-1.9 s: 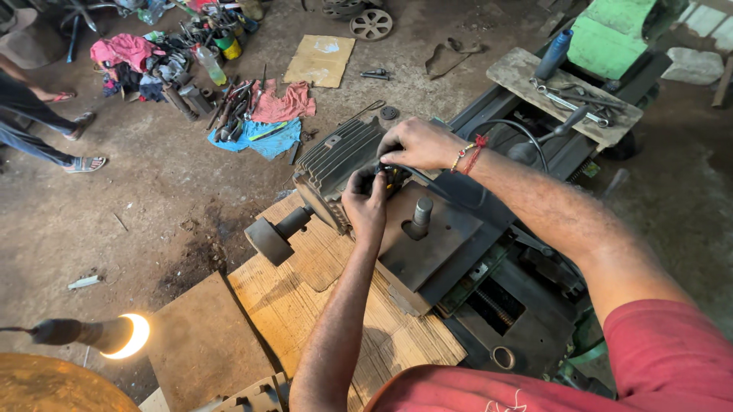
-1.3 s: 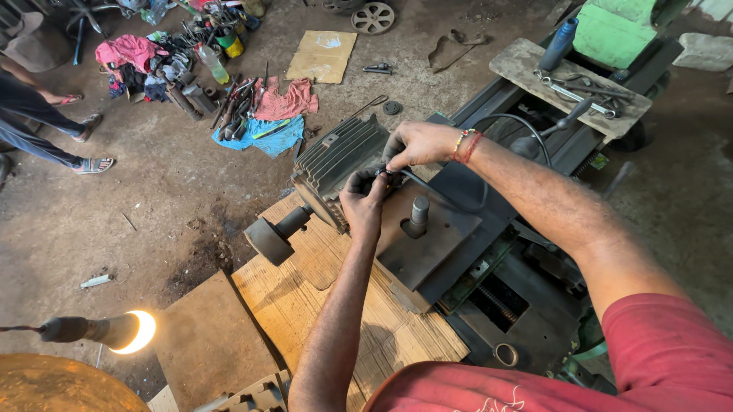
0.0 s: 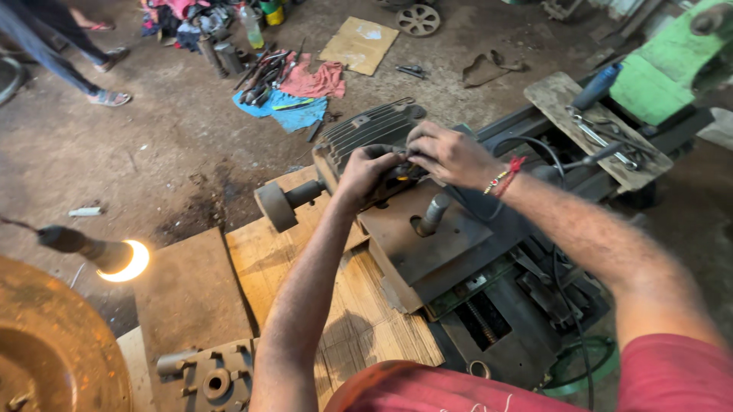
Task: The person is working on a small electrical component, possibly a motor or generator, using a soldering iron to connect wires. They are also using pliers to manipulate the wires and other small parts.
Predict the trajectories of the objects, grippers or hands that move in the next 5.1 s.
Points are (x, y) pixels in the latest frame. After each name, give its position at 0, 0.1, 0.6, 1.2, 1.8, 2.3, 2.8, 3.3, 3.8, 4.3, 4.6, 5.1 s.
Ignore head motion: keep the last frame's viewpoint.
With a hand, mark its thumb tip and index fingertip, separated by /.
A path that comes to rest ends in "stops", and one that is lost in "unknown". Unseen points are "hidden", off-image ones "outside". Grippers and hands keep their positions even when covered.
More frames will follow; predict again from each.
dark grey power cable: (529, 140) (532, 137) (529, 134) (527, 132) (539, 127) (549, 126) (554, 126) (552, 121) (561, 123) (562, 122) (558, 122) (563, 136)
left hand: (398, 155)/(403, 156) (398, 154)/(403, 154) (404, 156)/(406, 155) (398, 156)/(403, 154) (399, 159)/(399, 149) (397, 154)/(398, 151) (399, 162)/(399, 150) (392, 149)/(385, 141) (395, 145)/(390, 137) (403, 158)/(394, 149) (393, 156)/(387, 159) (398, 158)/(398, 149)

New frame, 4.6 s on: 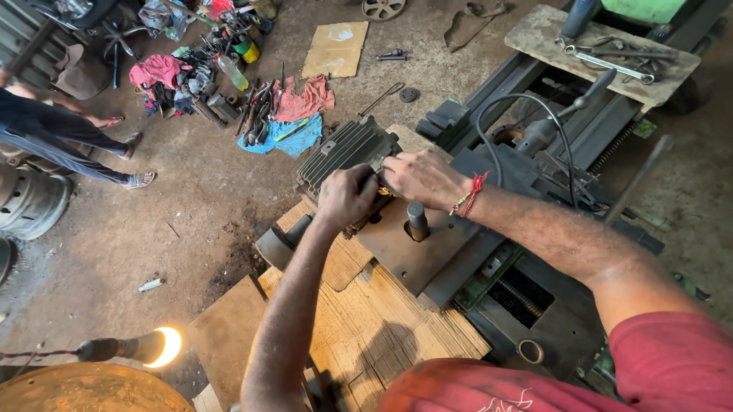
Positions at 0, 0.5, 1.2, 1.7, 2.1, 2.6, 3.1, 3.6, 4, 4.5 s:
dark grey power cable: (522, 95) (535, 106) (536, 115) (525, 100) (514, 105) (506, 101) (502, 106) (503, 117) (499, 122) (517, 179)
left hand: (371, 180)/(368, 183) (379, 178)/(377, 170) (398, 187)/(396, 174) (396, 163)/(391, 157) (412, 191)/(392, 154) (395, 193)/(382, 179) (398, 195)/(387, 182) (398, 192)/(390, 173) (404, 198)/(394, 181) (403, 190)/(382, 180)
right hand: (393, 179)/(395, 177) (401, 184)/(399, 164) (506, 257)/(507, 248) (465, 211)/(474, 184) (445, 155)/(444, 149) (431, 151)/(450, 149) (432, 142)/(452, 147) (425, 159)/(416, 148) (431, 167)/(433, 163) (394, 162)/(424, 165)

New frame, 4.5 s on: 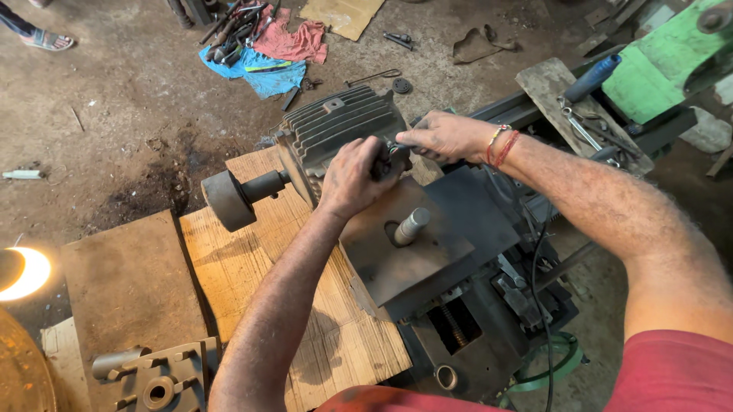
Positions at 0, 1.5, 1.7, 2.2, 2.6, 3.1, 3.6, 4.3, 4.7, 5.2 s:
dark grey power cable: (521, 200) (518, 144) (511, 143) (511, 140) (515, 130) (511, 135) (519, 130) (529, 132) (544, 124) (551, 125)
left hand: (401, 171)/(382, 152) (380, 167)/(380, 155) (380, 170)/(381, 156) (385, 171)/(378, 155) (386, 165)/(377, 154) (386, 174)/(382, 148) (391, 177)/(378, 153) (383, 174)/(380, 155) (384, 157)/(377, 145) (380, 150)/(377, 136)
right hand: (401, 137)/(430, 152) (413, 160)/(413, 150) (406, 171)/(418, 163) (400, 147)/(423, 161) (401, 159)/(405, 156) (405, 155)/(403, 144) (404, 150)/(411, 146) (396, 158)/(401, 163) (423, 155)/(412, 135) (395, 150)/(399, 152)

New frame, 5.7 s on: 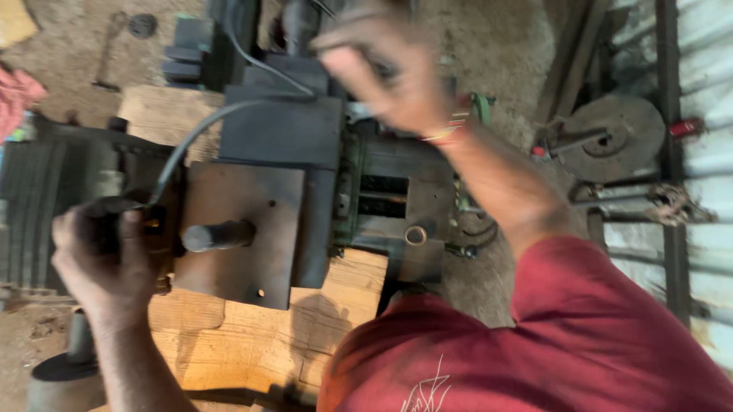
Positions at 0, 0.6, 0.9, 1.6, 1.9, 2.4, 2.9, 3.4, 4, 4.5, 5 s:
black electrical tape roll: (416, 236) (405, 224) (366, 229) (291, 306) (300, 313) (313, 313) (314, 307) (333, 315) (336, 327) (339, 336) (340, 320)
dark grey power cable: (269, 69) (266, 92) (274, 78) (223, 189) stops
left hand: (132, 210)/(117, 210) (124, 195)/(118, 188) (144, 199)/(121, 202) (300, 351)/(270, 333) (290, 345)/(274, 331) (308, 338)/(301, 326) (303, 332)/(296, 328) (314, 348)/(301, 342) (316, 365)/(301, 360) (303, 363)/(292, 365) (290, 368)/(286, 353)
right hand: (339, 68)/(334, 56) (406, 238)/(401, 213) (382, 248)/(370, 214) (292, 337)/(275, 305) (291, 334)/(283, 323) (314, 324)/(289, 327) (329, 306)/(304, 300) (341, 352)/(295, 325) (340, 372)/(299, 341) (337, 355)/(308, 349) (329, 350)/(315, 329)

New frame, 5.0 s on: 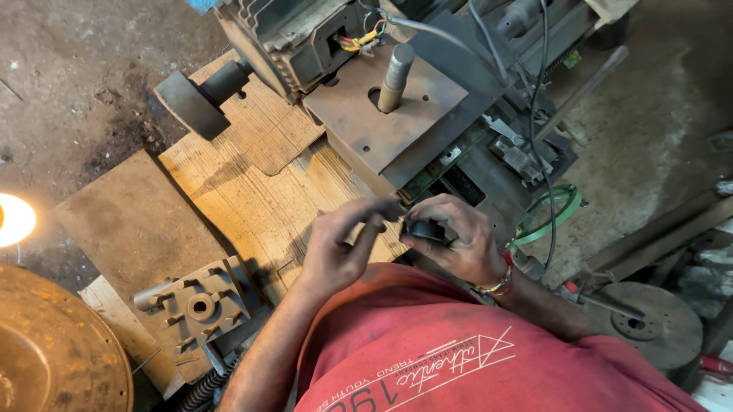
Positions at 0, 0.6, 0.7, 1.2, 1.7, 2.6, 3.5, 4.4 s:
black electrical tape roll: (425, 230) (417, 232) (420, 233) (438, 220) (441, 222) (410, 198) (405, 221) (448, 228)
short strip of black tape: hidden hidden hidden (402, 219) (409, 218) (407, 179) (426, 213) (572, 175)
left hand: (384, 220)/(395, 205) (399, 220)/(393, 212) (396, 218)/(391, 210) (388, 216)/(384, 207) (388, 216)/(385, 206) (428, 240)/(388, 160) (422, 224)/(410, 192) (441, 251)/(448, 222)
right hand: (406, 240)/(418, 213) (407, 248)/(404, 208) (406, 247)/(405, 207) (415, 236)/(423, 201) (416, 229)/(429, 215) (415, 210)/(406, 201) (440, 207)/(436, 208) (585, 195)/(577, 182)

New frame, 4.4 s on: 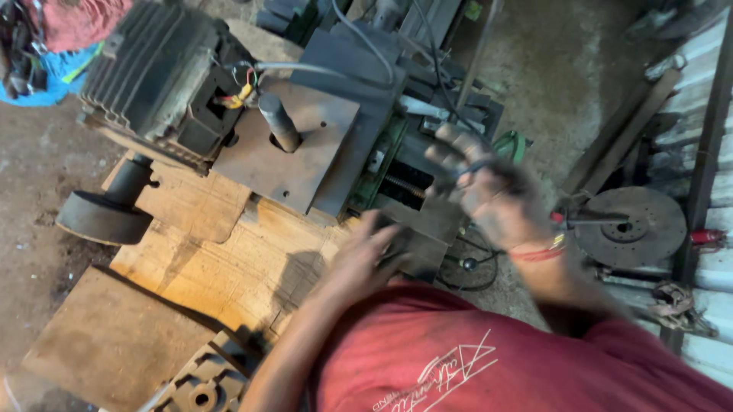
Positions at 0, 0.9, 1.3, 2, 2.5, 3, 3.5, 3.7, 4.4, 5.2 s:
black electrical tape roll: (395, 243) (410, 212) (415, 225) hidden hidden (484, 122) (481, 118) (481, 118) (481, 118) hidden
short strip of black tape: (472, 168) (456, 163) (409, 197) (404, 208) (427, 203) (418, 219) (406, 198) (384, 217) (357, 265) (380, 147)
left hand: (399, 266)/(396, 235) (406, 207)/(412, 192) (399, 214)/(401, 205) (394, 209)/(391, 209) (411, 209)/(406, 213) (409, 220)/(405, 221) (389, 214)/(387, 205) (370, 236)/(374, 220) (353, 275)/(346, 274) (289, 156)/(289, 145)
right hand: (490, 183)/(478, 173) (460, 191)/(454, 161) (408, 235)/(404, 198) (421, 238)/(412, 215) (413, 227)/(414, 213) (490, 117)/(505, 115) (443, 203)/(435, 185) (392, 227)/(380, 206) (376, 262)/(379, 255) (408, 160)/(423, 142)

